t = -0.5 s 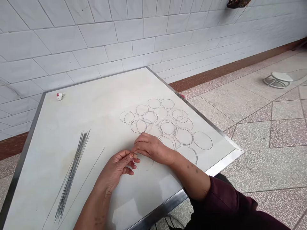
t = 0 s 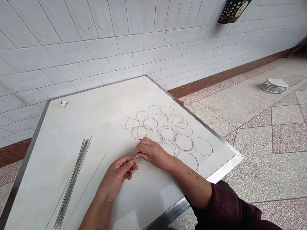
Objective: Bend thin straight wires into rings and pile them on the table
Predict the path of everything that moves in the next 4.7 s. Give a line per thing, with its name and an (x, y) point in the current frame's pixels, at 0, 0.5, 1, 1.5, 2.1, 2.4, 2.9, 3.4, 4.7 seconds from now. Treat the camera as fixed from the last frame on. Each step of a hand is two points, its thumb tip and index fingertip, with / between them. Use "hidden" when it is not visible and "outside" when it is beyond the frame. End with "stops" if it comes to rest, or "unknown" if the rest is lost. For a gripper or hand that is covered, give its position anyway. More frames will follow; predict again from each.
thin wire ring: (142, 163) (139, 157) (137, 158) (136, 158) (135, 158) (134, 157) (132, 157) (135, 155) (138, 165)
left hand: (135, 159)/(137, 163) (131, 155)/(132, 158) (131, 155)/(132, 158) (131, 156)/(132, 162) (130, 155)/(130, 159) (129, 155)/(128, 159) (127, 155)/(127, 158) (125, 153)/(128, 157) (132, 158)/(128, 143)
right hand: (135, 155)/(136, 157) (132, 173)/(130, 146) (132, 177)/(128, 145) (132, 175)/(128, 144) (130, 172)/(128, 142) (132, 175)/(131, 138) (134, 177)/(134, 134) (133, 176)/(131, 140) (134, 160)/(133, 161)

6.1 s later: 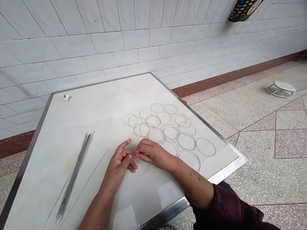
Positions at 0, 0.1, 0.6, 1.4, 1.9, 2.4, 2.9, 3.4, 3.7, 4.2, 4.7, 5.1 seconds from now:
thin wire ring: (140, 164) (140, 164) (140, 167) (141, 167) (138, 163) (140, 165) (139, 166) (142, 168) (140, 167) (141, 169) (143, 161) (139, 153)
left hand: (133, 153)/(131, 141) (134, 153)/(131, 141) (134, 154)/(131, 141) (135, 155)/(131, 141) (136, 153)/(131, 141) (137, 155)/(133, 143) (136, 157)/(134, 144) (138, 158)/(136, 145) (137, 158)/(136, 146) (137, 162)/(137, 149) (135, 156)/(133, 145) (131, 153)/(126, 141)
right hand: (137, 155)/(136, 157) (138, 156)/(135, 157) (139, 156)/(137, 159) (139, 155)/(138, 159) (138, 154)/(137, 157) (136, 156)/(136, 158) (137, 157)/(136, 159) (136, 159)/(137, 161) (137, 157)/(135, 159) (137, 159)/(137, 164) (138, 155)/(134, 144) (134, 171)/(132, 140)

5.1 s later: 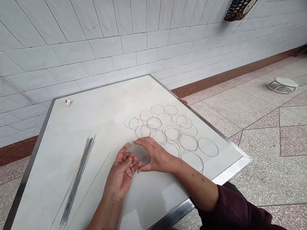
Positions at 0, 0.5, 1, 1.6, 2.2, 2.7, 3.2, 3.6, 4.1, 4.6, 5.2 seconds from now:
thin wire ring: (141, 156) (140, 154) (141, 151) (139, 152) (136, 152) (141, 150) (141, 149) (139, 151) (136, 148) (133, 144) (132, 142)
left hand: (133, 156)/(128, 144) (133, 157)/(127, 143) (135, 157)/(128, 144) (132, 157)/(126, 148) (132, 153)/(126, 147) (132, 147)/(129, 140) (132, 141)/(132, 134) (133, 152)/(127, 141) (130, 155)/(129, 140) (126, 151)/(127, 138) (130, 149)/(124, 137)
right hand: (137, 174)/(133, 143) (138, 176)/(137, 135) (136, 170)/(140, 133) (136, 171)/(136, 136) (135, 163)/(136, 138) (135, 163)/(138, 139) (135, 160)/(140, 142) (137, 165)/(141, 140) (136, 157)/(140, 141) (137, 152)/(135, 139) (141, 146)/(139, 139)

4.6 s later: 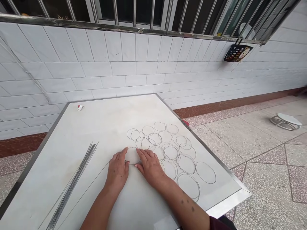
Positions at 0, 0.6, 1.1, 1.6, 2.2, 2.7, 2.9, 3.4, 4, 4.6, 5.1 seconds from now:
thin wire ring: (133, 156) (133, 154) (134, 152) (132, 151) (132, 152) (135, 156) (135, 157) (136, 158) (135, 157) (135, 156) (135, 164)
left hand: (126, 161)/(129, 149) (129, 160)/(126, 148) (130, 159)/(129, 148) (129, 158)/(128, 147) (132, 158)/(124, 144) (129, 162)/(128, 146) (130, 163)/(129, 147) (129, 164)/(131, 148) (128, 165)/(131, 149) (129, 165)/(131, 149) (130, 157)/(131, 156)
right hand: (136, 164)/(136, 151) (141, 159)/(140, 152) (141, 160)/(140, 155) (140, 160)/(137, 154) (136, 166)/(139, 153) (142, 158)/(144, 154) (142, 159)/(143, 155) (142, 157)/(141, 155) (140, 152)/(137, 150) (138, 150)/(137, 150) (136, 155)/(135, 155)

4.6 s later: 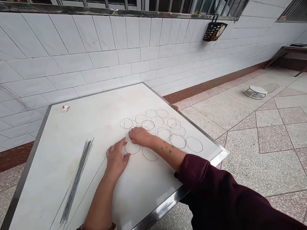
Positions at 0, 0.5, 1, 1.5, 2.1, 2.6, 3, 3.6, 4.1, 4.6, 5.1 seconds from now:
thin wire ring: (132, 145) (133, 152) (134, 157) (136, 156) (135, 159) (133, 155) (132, 155) (134, 156) (136, 158) (136, 159) (139, 159)
left hand: (127, 154)/(127, 139) (126, 146)/(127, 146) (134, 149)/(135, 155) (135, 150)/(136, 158) (134, 151)/(136, 160) (127, 147)/(133, 146) (128, 149)/(128, 140) (129, 149)/(127, 141) (131, 151)/(130, 142) (132, 151)/(130, 142) (134, 153)/(131, 143)
right hand: (133, 139)/(133, 139) (132, 144)/(131, 144) (134, 148)/(135, 150) (135, 150)/(135, 152) (135, 152)/(134, 153) (135, 147)/(133, 149) (135, 149)/(131, 151) (136, 148)/(133, 153) (135, 151)/(133, 156) (134, 152)/(133, 153) (135, 154)/(135, 156)

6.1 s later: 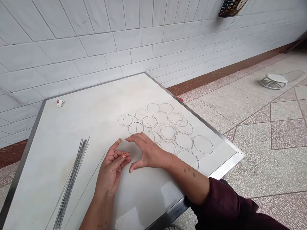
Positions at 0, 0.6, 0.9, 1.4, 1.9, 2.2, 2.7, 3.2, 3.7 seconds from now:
thin wire ring: (131, 156) (133, 155) (131, 152) (131, 153) (129, 151) (130, 149) (131, 151) (131, 147) (133, 148)
left hand: (125, 153)/(120, 140) (126, 155)/(119, 140) (125, 154)/(116, 140) (124, 155)/(116, 141) (121, 154)/(112, 142) (124, 155)/(115, 142) (125, 155)/(116, 142) stops
right hand: (128, 172)/(126, 141) (128, 170)/(124, 144) (129, 172)/(127, 135) (129, 172)/(125, 139) (129, 173)/(131, 129) (128, 170)/(128, 132) (129, 168)/(127, 138) (128, 166)/(130, 132) (130, 165)/(130, 134)

